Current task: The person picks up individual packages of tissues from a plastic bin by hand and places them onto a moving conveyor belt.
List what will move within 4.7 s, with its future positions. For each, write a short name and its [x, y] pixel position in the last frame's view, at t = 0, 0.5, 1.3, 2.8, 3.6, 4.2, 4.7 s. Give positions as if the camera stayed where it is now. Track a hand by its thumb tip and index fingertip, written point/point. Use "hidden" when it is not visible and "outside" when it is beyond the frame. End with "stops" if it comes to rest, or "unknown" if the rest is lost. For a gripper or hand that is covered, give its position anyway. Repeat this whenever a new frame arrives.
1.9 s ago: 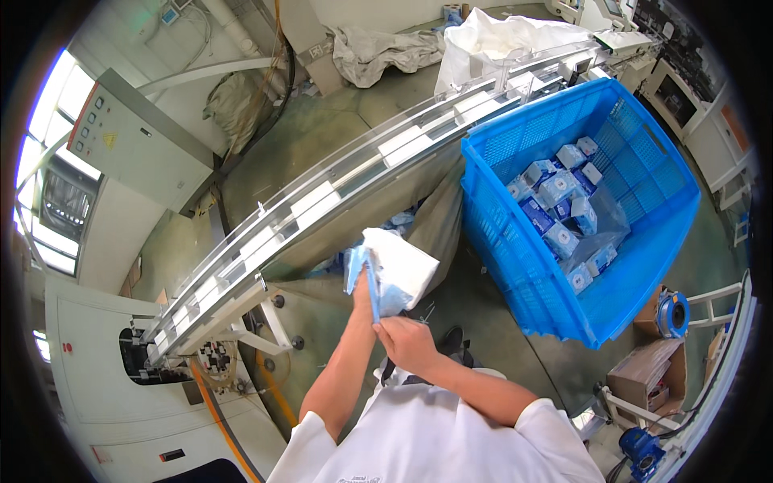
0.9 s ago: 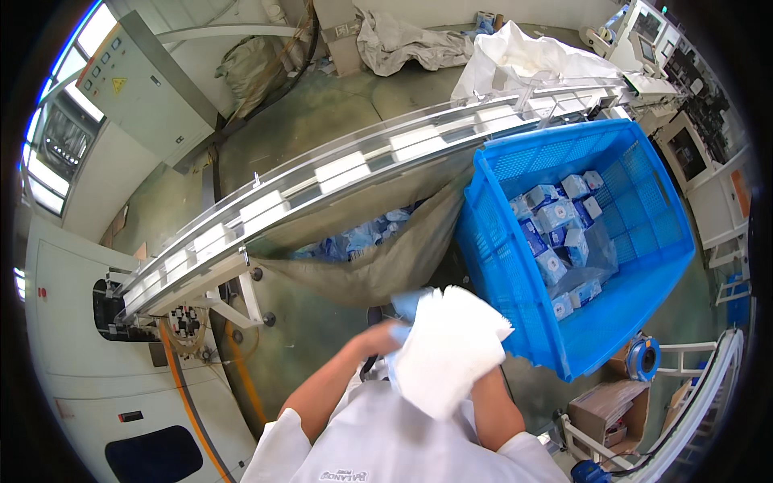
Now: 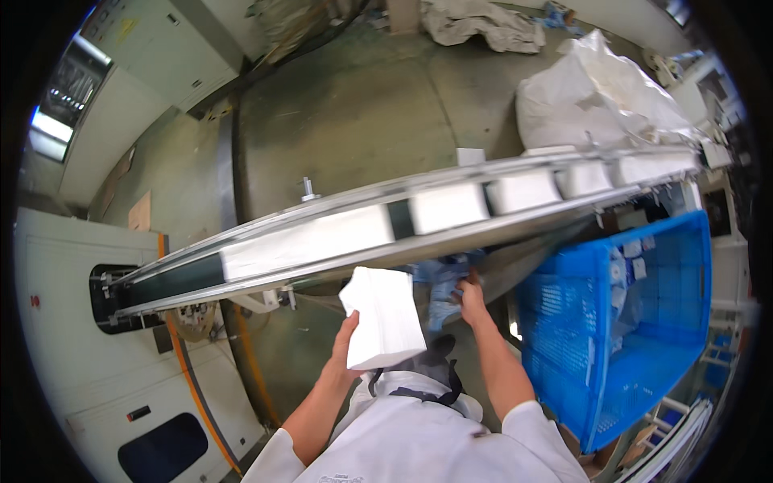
white tissue stack: [383, 319] [373, 317] [382, 301] [480, 378] [510, 296] [569, 227] [508, 193]
blue plastic wrapper: [442, 292] [440, 278] [435, 268] hidden hidden hidden hidden
left hand: [353, 314]/[380, 308] [341, 313]/[372, 310] [350, 297]/[383, 285] [383, 334]/[397, 348] [474, 285]/[488, 252] [560, 205]/[550, 187] [497, 198]/[478, 191]
right hand: [457, 284]/[462, 270] [419, 298]/[423, 270] [412, 288]/[410, 283] [503, 395]/[553, 331] [526, 315]/[572, 262] [616, 189]/[592, 183] [666, 248]/[657, 232]

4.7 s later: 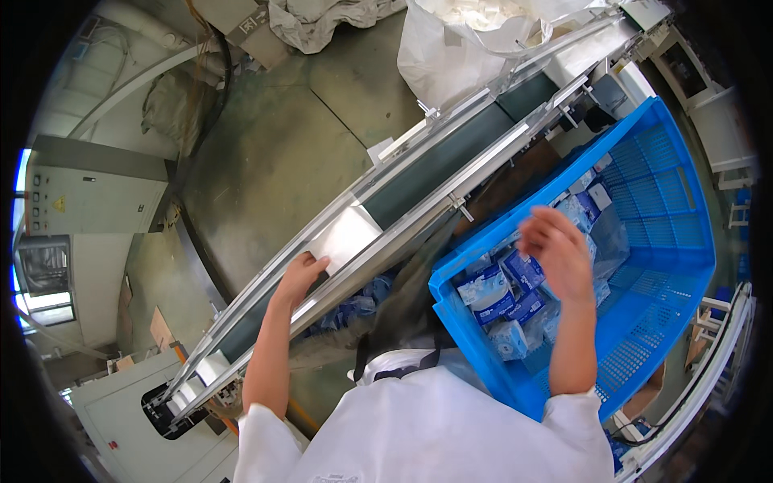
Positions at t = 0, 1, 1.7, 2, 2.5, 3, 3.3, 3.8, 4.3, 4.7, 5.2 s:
pack of white tissues: hidden [506, 308] [449, 428] [345, 394] [378, 437] [393, 438] [394, 432] [354, 403] [348, 432] [338, 399] [360, 442]
blue plastic wrapper: hidden [506, 308] [437, 417] [336, 391] [370, 438] [397, 435] [385, 427] [349, 394] [318, 399] [308, 366] [356, 311]
left hand: [323, 259]/[317, 251] [371, 325]/[371, 321] [374, 369]/[408, 365] [315, 389]/[347, 376] [347, 449]/[365, 414] [381, 441]/[371, 393] [384, 429]/[365, 393] [346, 404]/[335, 383] [317, 442]/[319, 399] [318, 396]/[312, 358] [348, 312]/[335, 297]
right hand: [556, 232]/[536, 210] [504, 305]/[510, 284] [475, 428]/[467, 406] [349, 420]/[341, 392] [379, 399]/[373, 397] [400, 435]/[397, 438] [383, 425]/[379, 425] [382, 395]/[380, 393] [377, 378]/[353, 369] [347, 421]/[374, 379] [369, 447]/[406, 408]

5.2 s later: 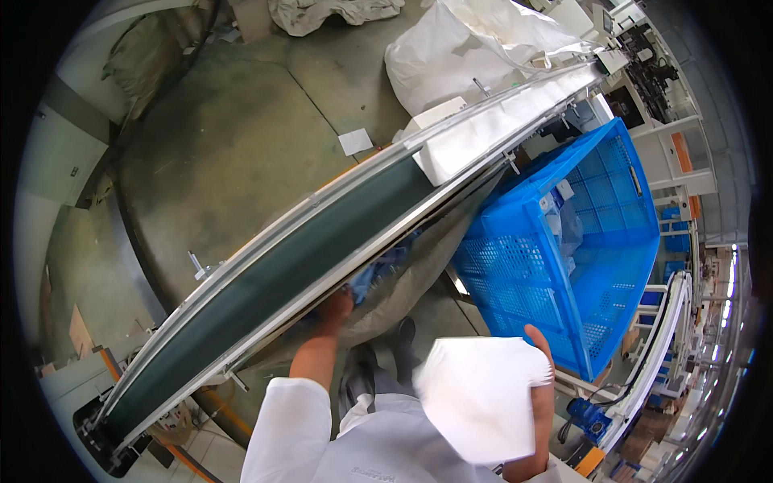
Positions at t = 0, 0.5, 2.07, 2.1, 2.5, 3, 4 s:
pack of white tissues: [481, 396] [442, 393] [420, 355] [419, 355] [426, 354] [452, 416] [477, 371]
left hand: [351, 287]/[333, 271] [432, 385]/[434, 329] [386, 362]/[412, 343] [388, 365]/[413, 341] [373, 360]/[385, 321] [379, 346]/[396, 330] [455, 392]/[440, 349]
right hand: [508, 386]/[523, 329] [467, 389]/[455, 327] [469, 357]/[459, 330] [475, 359]/[462, 330] [444, 387]/[488, 333] [504, 461]/[514, 370] [493, 383]/[489, 345]

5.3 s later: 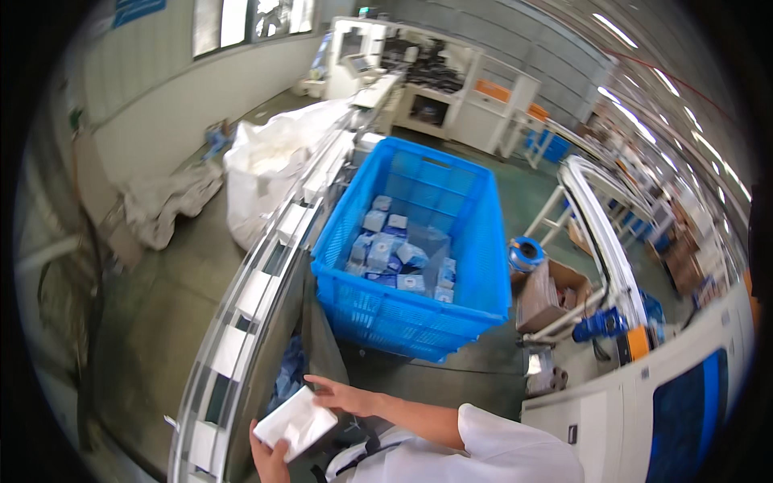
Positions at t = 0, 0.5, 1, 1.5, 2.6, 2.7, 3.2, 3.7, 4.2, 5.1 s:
pack of white tissues: [295, 424] [251, 431] outside hidden hidden hidden hidden hidden hidden hidden
pack of white tissues: hidden hidden hidden hidden [352, 233] [322, 250] [264, 387] [297, 440] [359, 430] [335, 372]
blue plastic wrapper: hidden hidden hidden hidden [352, 237] [322, 255] [271, 390] [300, 403] [340, 381] [265, 405]
left hand: [285, 438]/[265, 419] [231, 449]/[200, 402] outside outside [321, 235]/[328, 234] [296, 246]/[307, 243] [253, 386]/[240, 374] [273, 462]/[260, 429] [347, 441]/[348, 427] [303, 397]/[297, 396]
right hand: [319, 397]/[310, 378] [316, 380]/[308, 369] [188, 440]/[192, 445] [310, 315]/[300, 310] [377, 261]/[369, 232] [371, 258]/[362, 227] [299, 371]/[298, 367] [313, 402]/[306, 407] [344, 378]/[350, 384] [354, 368]/[351, 333]

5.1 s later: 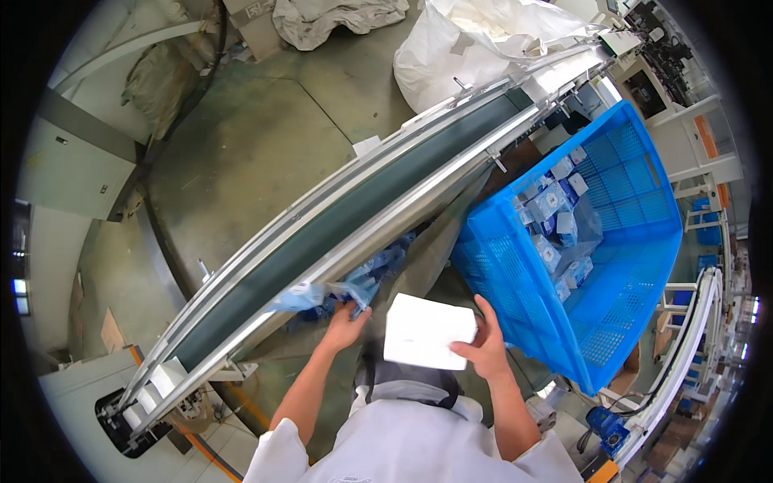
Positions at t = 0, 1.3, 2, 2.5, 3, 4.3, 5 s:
pack of white tissues: [428, 332] [464, 401] [478, 396] [495, 369] [492, 420] [319, 333] [296, 305]
left hand: [370, 312]/[364, 303] [418, 350]/[422, 332] [461, 406]/[438, 362] [483, 406]/[449, 371] [468, 439]/[456, 395] [251, 293]/[293, 285] [247, 323]/[270, 278]
right hand: [450, 346]/[476, 299] [491, 406]/[507, 352] [504, 401]/[507, 348] [478, 419]/[510, 403] [548, 358]/[504, 345] [351, 359]/[364, 278] [327, 311]/[347, 246]

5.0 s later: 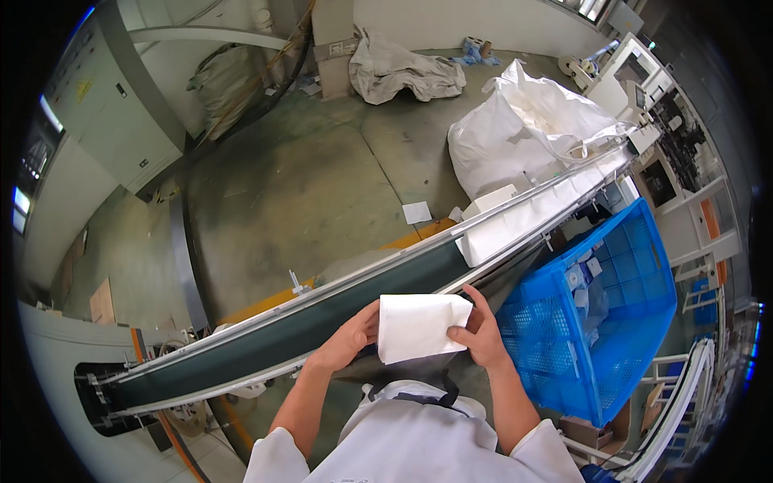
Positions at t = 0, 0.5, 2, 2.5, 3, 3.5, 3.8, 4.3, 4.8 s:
blue wrapped tissue pack: hidden hidden [585, 304] [533, 327] [440, 402] [475, 430] [494, 440] [516, 437] [518, 459]
left hand: [389, 333]/[392, 302] [387, 319]/[380, 289] [593, 299]/[584, 277] [523, 306]/[502, 275] [422, 382]/[417, 358] [470, 415]/[461, 390] [493, 430]/[476, 406] [533, 442]/[510, 409] [533, 472]/[530, 445]
right hand: [448, 332]/[464, 287] [502, 288]/[489, 276] [578, 320]/[597, 306] [553, 340]/[556, 331] [463, 399]/[467, 396] [496, 438]/[497, 428] [513, 444]/[509, 440] [520, 417]/[519, 426] [515, 421]/[511, 427]

